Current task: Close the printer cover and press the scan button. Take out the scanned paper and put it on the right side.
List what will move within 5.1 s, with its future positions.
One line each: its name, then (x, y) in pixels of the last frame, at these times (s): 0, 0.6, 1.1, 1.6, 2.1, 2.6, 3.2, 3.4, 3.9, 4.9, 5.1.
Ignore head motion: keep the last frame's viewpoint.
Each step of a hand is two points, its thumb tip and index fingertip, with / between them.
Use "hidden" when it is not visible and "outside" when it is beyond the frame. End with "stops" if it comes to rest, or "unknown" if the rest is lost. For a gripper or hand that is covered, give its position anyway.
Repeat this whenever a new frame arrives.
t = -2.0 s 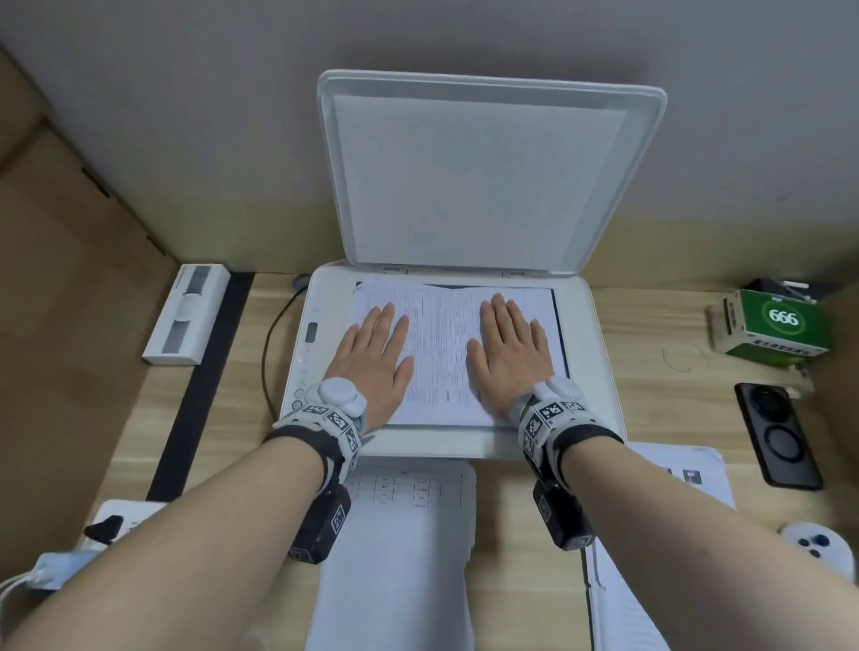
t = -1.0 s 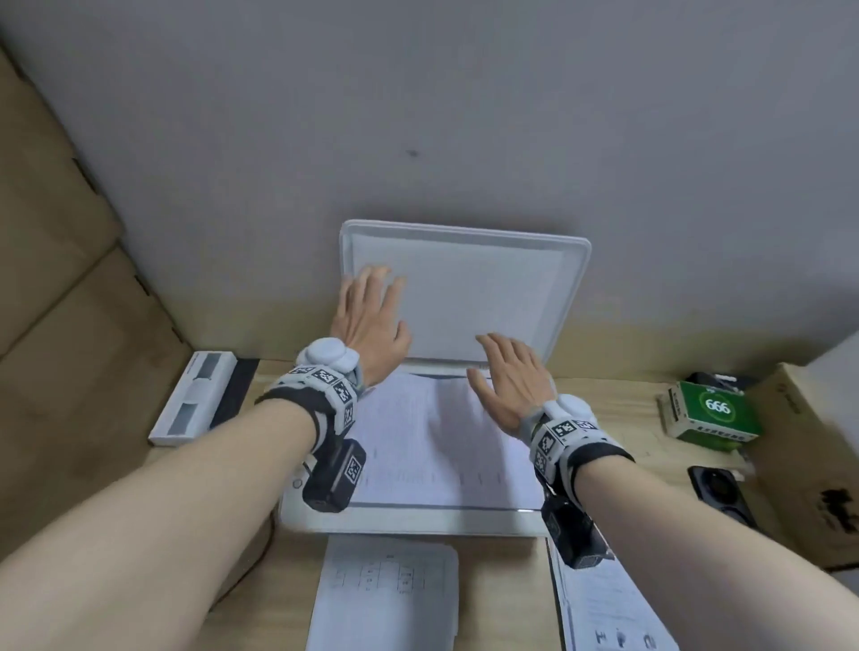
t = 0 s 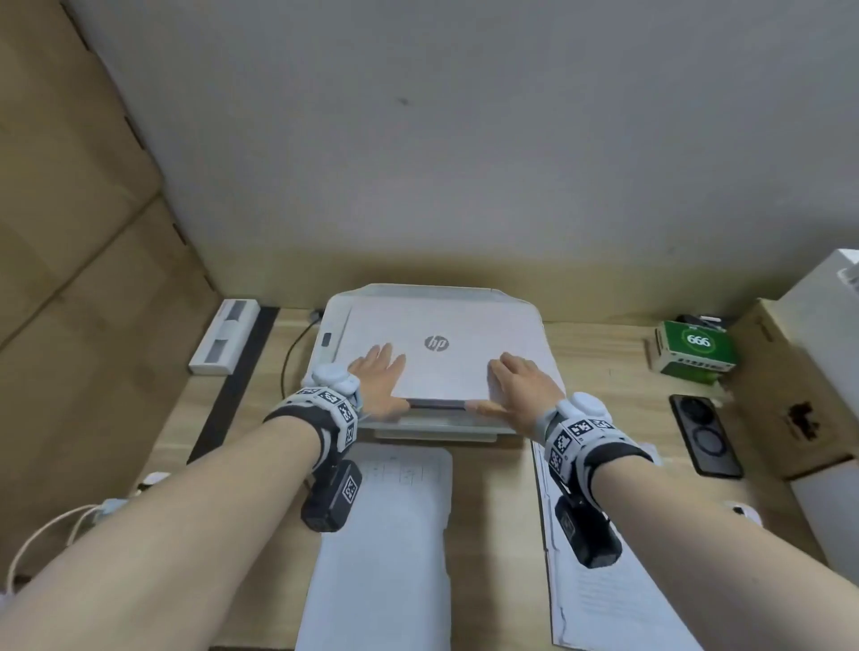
white printer scanner lid: (440, 346) (441, 356) (441, 356) (441, 356) (441, 356) (438, 356) (455, 322) (461, 286) (450, 227) (452, 236) (452, 236)
white sheet with faint print: (442, 373) (442, 373) (442, 373) (442, 373) (442, 373) (442, 373) (442, 373) (442, 373) (442, 373) (468, 399) (500, 418)
left hand: (403, 402)/(399, 358) (335, 364)/(326, 336) (319, 352)/(322, 363) (317, 353)/(318, 363) (342, 359)/(334, 331) (380, 419)/(399, 390) (391, 348)/(406, 338) (398, 289)/(421, 273) (382, 252)/(398, 199) (430, 448)/(455, 399) (458, 457)/(496, 424)
right hand: (469, 402)/(496, 388) (404, 366)/(416, 351) (390, 360)/(401, 332) (391, 360)/(401, 332) (398, 379)/(403, 352) (466, 413)/(472, 396) (513, 362)/(509, 342) (508, 314)/(514, 274) (493, 247)/(508, 192) (484, 409)/(497, 403) (562, 439)/(570, 433)

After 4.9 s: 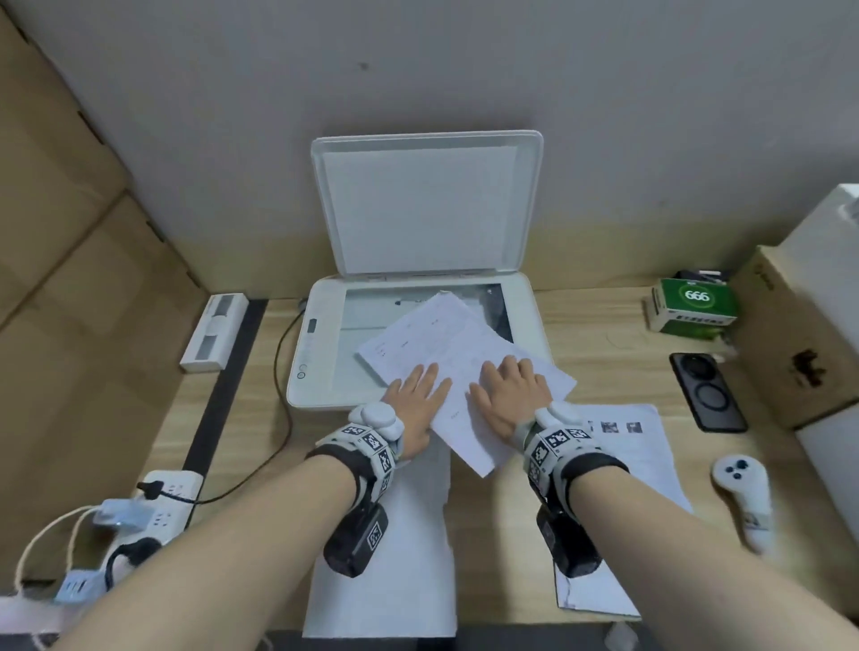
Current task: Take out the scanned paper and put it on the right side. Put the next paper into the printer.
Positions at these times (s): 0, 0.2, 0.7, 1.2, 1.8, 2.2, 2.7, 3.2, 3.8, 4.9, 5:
white sheet with faint print: (463, 376) (492, 388) (608, 472) (603, 502) (625, 493) stops
white sheet with printed table: (387, 537) (387, 537) (387, 537) (387, 537) (401, 533) (383, 529) (383, 529) (406, 530) (426, 417) (426, 334) (425, 334)
left hand: (425, 427)/(448, 377) (454, 435)/(491, 398) (565, 503)/(628, 492) (550, 522)/(602, 510) (438, 486)/(467, 462) (323, 531)/(356, 486) (326, 532)/(354, 487) (327, 523)/(353, 475) (374, 406)/(388, 369) (373, 325)/(379, 299) (374, 325)/(379, 298)
right hand: (477, 384)/(491, 378) (560, 409)/(568, 402) (719, 530)/(718, 539) (693, 565)/(700, 550) (515, 505)/(523, 501) (429, 503)/(447, 511) (429, 511)/(441, 519) (452, 510)/(468, 524) (437, 358)/(423, 356) (463, 323)/(485, 299) (463, 322)/(485, 298)

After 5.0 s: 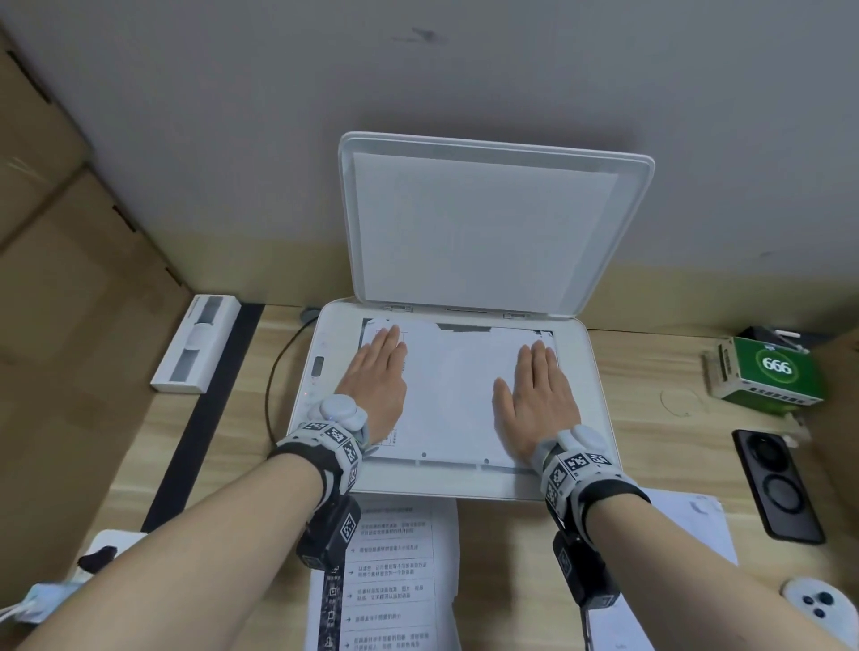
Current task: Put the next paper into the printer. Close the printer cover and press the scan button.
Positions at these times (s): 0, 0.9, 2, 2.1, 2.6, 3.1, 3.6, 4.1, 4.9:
white printer scanner lid: (486, 228) (486, 228) (470, 337) (468, 360) (470, 393) stops
left hand: (391, 372)/(400, 335) (391, 365)/(400, 341) (405, 390)/(388, 362) (395, 431)/(387, 389) (382, 467)/(376, 434) (300, 390)/(298, 411) (303, 388)/(307, 413) (318, 396)/(301, 358) (374, 504)/(411, 437)
right hand: (504, 381)/(530, 349) (503, 373)/(523, 360) (532, 400)/(538, 395) (521, 445)/(535, 455) (496, 481)/(495, 476) (414, 395)/(419, 363) (413, 396)/(417, 359) (417, 418)/(422, 378) (525, 500)/(524, 483)

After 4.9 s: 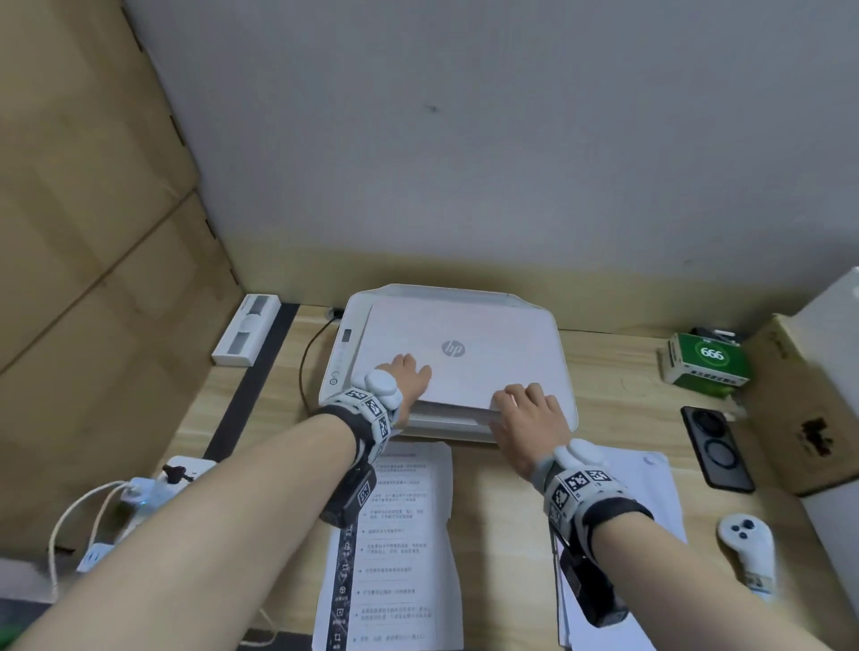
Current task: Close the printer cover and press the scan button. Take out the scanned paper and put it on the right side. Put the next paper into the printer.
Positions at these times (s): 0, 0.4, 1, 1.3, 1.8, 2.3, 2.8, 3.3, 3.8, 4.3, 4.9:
white printer scanner lid: (459, 350) (472, 303) (471, 233) stops
white sheet with printed table: (451, 373) (451, 373) (451, 373) (451, 373) (461, 390) (583, 508) (598, 536) (605, 540) (625, 526) stops
printed sheet with black stripe: (393, 544) (393, 544) (393, 544) (393, 544) (393, 544) (393, 544) (393, 544) (393, 544) (391, 528) (401, 547) (453, 474)
left hand: (387, 417)/(416, 375) (403, 309)/(417, 307) (402, 242)/(420, 191) (407, 284)/(423, 243) (421, 429)/(448, 377) (550, 509)/(612, 512) (564, 531)/(611, 530) (522, 523)/(562, 501) (371, 573)/(394, 523) (366, 590)/(389, 548) (410, 452)/(439, 428)
right hand: (499, 417)/(500, 409) (514, 308)/(520, 314) (499, 239)/(524, 194) (478, 318)/(486, 290) (492, 376)/(501, 385) (692, 562)/(687, 561) (702, 599)/(697, 603) (653, 584)/(658, 554) (471, 580)/(474, 580) (462, 593)/(465, 582) (515, 436)/(504, 436)

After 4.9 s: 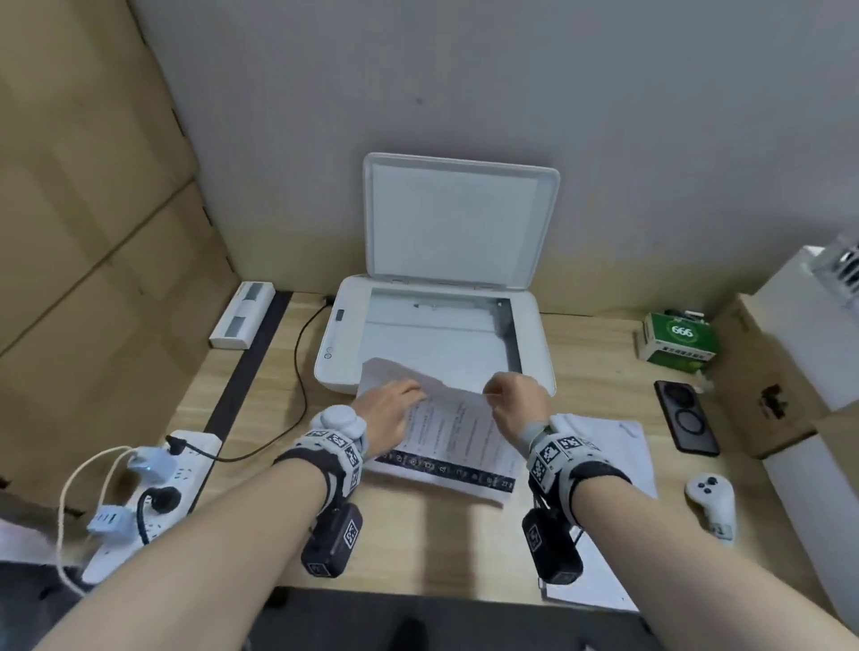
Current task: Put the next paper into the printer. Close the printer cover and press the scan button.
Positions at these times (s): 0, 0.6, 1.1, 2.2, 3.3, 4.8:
white printer scanner lid: (458, 221) (458, 221) (458, 221) (455, 227) (444, 321) (444, 321)
printed sheet with black stripe: (440, 432) (437, 349) (437, 344) (445, 345) stops
left hand: (401, 412)/(427, 391) (405, 330)/(400, 309) (405, 316)/(401, 301) (404, 200)/(398, 189) (377, 349)/(381, 330) (389, 370)/(402, 336)
right hand: (496, 396)/(486, 397) (469, 325)/(479, 312) (467, 316)/(477, 298) (470, 208)/(490, 178) (429, 340)/(435, 338) (429, 355)/(430, 337)

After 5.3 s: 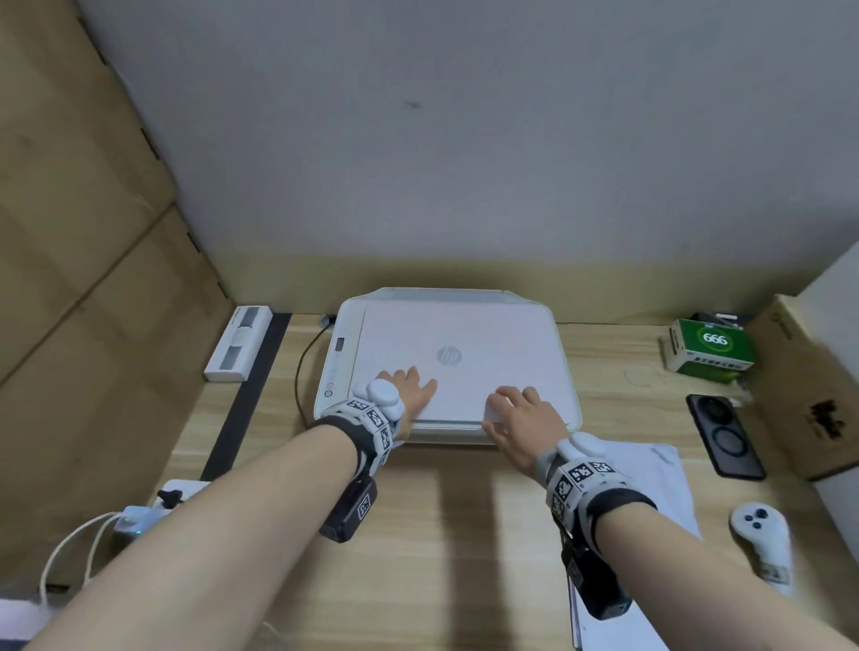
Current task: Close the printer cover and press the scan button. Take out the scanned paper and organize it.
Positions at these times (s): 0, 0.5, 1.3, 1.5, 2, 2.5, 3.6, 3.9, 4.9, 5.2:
white printer scanner lid: (456, 358) (467, 305) (463, 233) stops
printed sheet with black stripe: (457, 369) (457, 369) (457, 369) (452, 359) (515, 412) (626, 524) (530, 572) (477, 541) (430, 448) (432, 443)
stack of white papers: (638, 537) (638, 537) (638, 537) (638, 537) (638, 537) (638, 537) (549, 582) (485, 559) (426, 462) (427, 459)
left hand: (389, 428)/(426, 382) (408, 319)/(423, 316) (403, 277)/(417, 239) (421, 356)/(426, 319) (482, 432)/(524, 413) (584, 496)/(629, 505) (481, 550)/(478, 558) (438, 553)/(427, 533) (380, 453)/(382, 442) (375, 460)/(369, 445)
right hand: (486, 423)/(493, 407) (523, 296)/(527, 312) (486, 303)/(485, 279) (480, 376)/(477, 366) (580, 404)/(577, 406) (711, 515)/(734, 523) (580, 581)/(594, 563) (516, 559)/(522, 533) (459, 441)/(469, 428) (471, 456)/(477, 440)

